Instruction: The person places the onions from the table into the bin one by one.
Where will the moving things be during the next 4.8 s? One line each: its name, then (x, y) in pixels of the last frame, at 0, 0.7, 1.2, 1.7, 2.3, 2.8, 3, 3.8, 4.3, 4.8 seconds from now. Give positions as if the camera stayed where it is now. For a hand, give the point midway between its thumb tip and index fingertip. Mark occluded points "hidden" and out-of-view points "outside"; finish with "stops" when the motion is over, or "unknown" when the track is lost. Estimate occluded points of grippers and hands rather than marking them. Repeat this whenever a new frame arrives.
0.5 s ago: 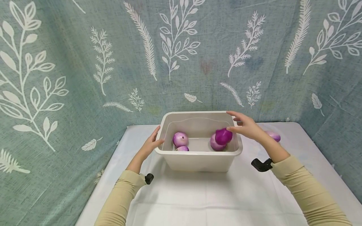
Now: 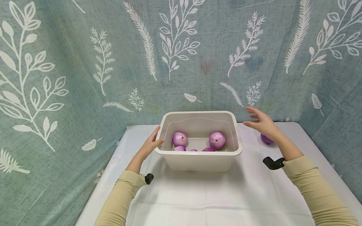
light purple onion: (268, 138) (268, 138) (267, 136) (268, 137) (265, 143) (264, 141) (264, 139) (266, 131) (263, 123) (250, 117)
right hand: (237, 114) (260, 119) (258, 135) (259, 137) (256, 141) (254, 140) (255, 137) (257, 128) (254, 121) (241, 116)

